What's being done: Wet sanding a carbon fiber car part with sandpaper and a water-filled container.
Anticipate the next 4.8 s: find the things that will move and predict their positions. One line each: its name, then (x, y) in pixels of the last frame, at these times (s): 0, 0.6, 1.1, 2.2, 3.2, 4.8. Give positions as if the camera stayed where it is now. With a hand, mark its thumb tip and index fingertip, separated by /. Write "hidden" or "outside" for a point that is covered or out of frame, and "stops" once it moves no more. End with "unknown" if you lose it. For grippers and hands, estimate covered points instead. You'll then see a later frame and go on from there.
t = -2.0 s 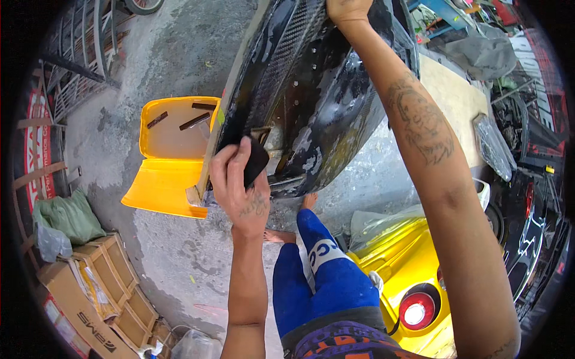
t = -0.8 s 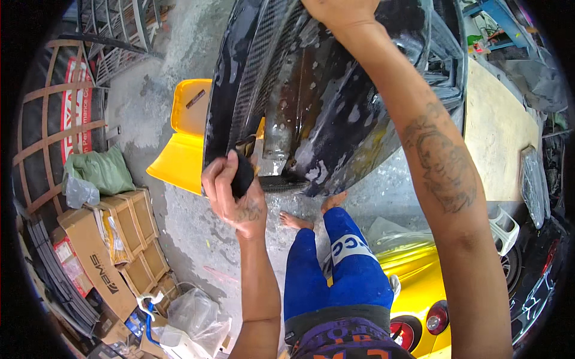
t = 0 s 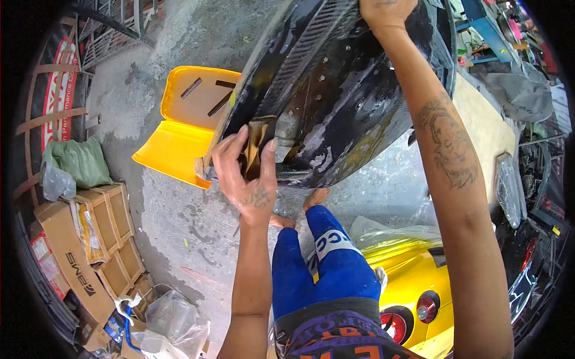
folded black sandpaper pad: (257, 144) (275, 119) (288, 98) (305, 153) (276, 190) (253, 208)
left hand: (270, 143)/(246, 128) (284, 132)/(266, 105) (295, 111)/(279, 81) (315, 165)/(277, 107) (288, 199)/(246, 161) (255, 217)/(258, 173)

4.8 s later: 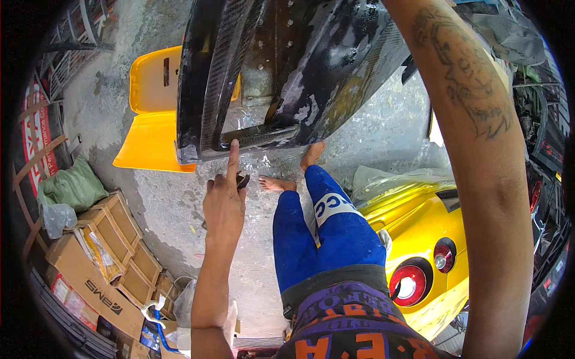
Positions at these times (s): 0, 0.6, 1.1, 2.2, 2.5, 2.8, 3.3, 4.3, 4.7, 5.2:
folded black sandpaper pad: (242, 181) (294, 192) (222, 227) (199, 95) (180, 85) (131, 61) outside (129, 106) stops
left hand: (247, 190)/(238, 143) (295, 203)/(287, 163) (227, 233)/(213, 214) (191, 95)/(192, 84) (183, 103)/(185, 92) (137, 70)/(144, 46) outside (131, 116)/(131, 102) stops

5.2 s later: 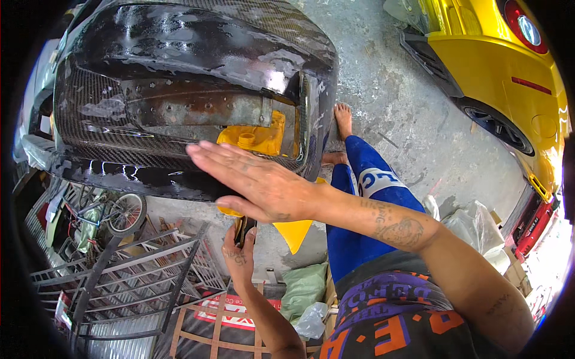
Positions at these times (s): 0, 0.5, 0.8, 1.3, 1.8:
folded black sandpaper pad: (243, 230) (230, 235) (226, 240) (233, 238) (246, 241)
left hand: (252, 231)/(244, 228) (239, 234)/(229, 228) (235, 237)/(221, 233) (242, 236)/(227, 230) (256, 239)/(239, 234)
right hand: (221, 207)/(197, 153) (290, 206)/(274, 167) (308, 201)/(290, 169) (329, 199)/(302, 171) (298, 168)/(305, 177)

